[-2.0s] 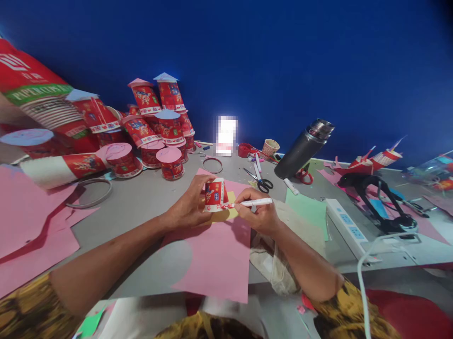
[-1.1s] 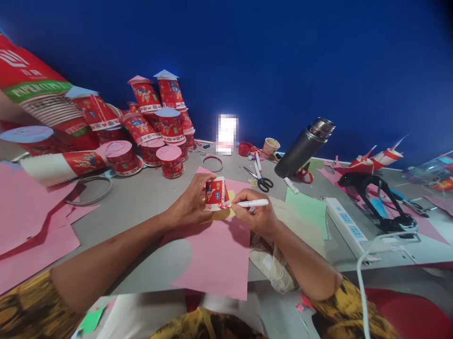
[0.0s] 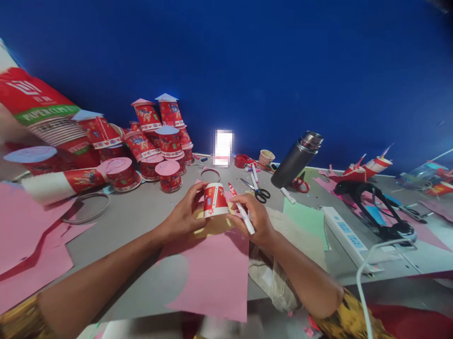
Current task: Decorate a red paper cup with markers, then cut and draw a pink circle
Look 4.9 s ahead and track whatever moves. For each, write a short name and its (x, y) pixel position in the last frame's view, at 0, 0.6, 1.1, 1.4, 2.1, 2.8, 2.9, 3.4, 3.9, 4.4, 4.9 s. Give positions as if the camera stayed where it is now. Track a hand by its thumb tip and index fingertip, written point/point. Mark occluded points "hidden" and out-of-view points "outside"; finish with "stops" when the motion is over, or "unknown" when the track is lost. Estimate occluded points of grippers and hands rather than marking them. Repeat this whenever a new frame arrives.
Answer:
white marker with red tip: (242, 210) (238, 219) (251, 214) (247, 217) (247, 217) (249, 215) (248, 215) (248, 215) (248, 215) (246, 217) (244, 217)
left hand: (210, 218)/(210, 187) (214, 222)/(214, 188) (209, 220)/(214, 188) (207, 221)/(214, 189) (207, 222)/(213, 190) (207, 221)/(214, 190) (208, 220)/(214, 189) (210, 220)/(214, 189) (211, 221)/(214, 189) (212, 221)/(213, 190) (219, 225)/(214, 191)
right hand: (229, 215)/(229, 202) (227, 218)/(224, 213) (237, 212)/(233, 214) (234, 216)/(230, 219) (234, 216)/(232, 219) (238, 213)/(235, 218) (236, 214)/(233, 218) (237, 215)/(234, 218) (236, 215)/(234, 220) (233, 217)/(231, 222) (232, 218)/(230, 223)

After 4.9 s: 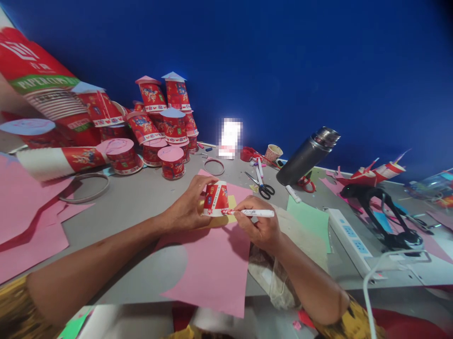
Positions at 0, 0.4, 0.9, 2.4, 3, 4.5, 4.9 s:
white marker with red tip: (250, 212) (252, 212) (251, 214) (254, 210) (255, 211) (262, 205) (248, 207)
right hand: (236, 211)/(234, 216) (239, 209)/(236, 213) (237, 211)/(234, 216) (241, 207)/(239, 213) (241, 210)/(240, 216) (246, 204)/(243, 207) (234, 209)/(235, 202)

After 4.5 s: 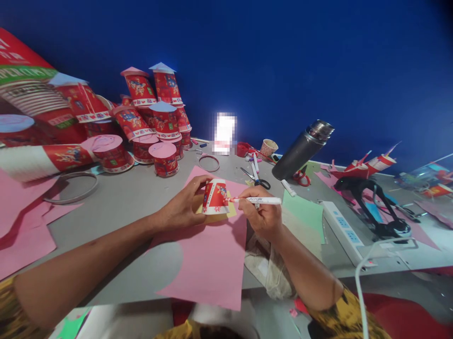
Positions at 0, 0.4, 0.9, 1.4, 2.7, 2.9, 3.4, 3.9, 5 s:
red paper cup: (216, 197) (215, 188) (217, 190) (216, 186) (210, 188) stops
white marker with red tip: (256, 200) (242, 202) (240, 209) (251, 199) (244, 196) (243, 200) stops
left hand: (214, 214)/(216, 180) (212, 208)/(211, 177) (215, 210)/(216, 175) (213, 201)/(218, 169) (208, 205)/(215, 172) stops
right hand: (241, 199)/(237, 202) (228, 204)/(229, 197) (228, 204)/(225, 201) (240, 197)/(234, 190) (229, 195)/(227, 199) (230, 198)/(226, 203) (226, 201)/(223, 206) stops

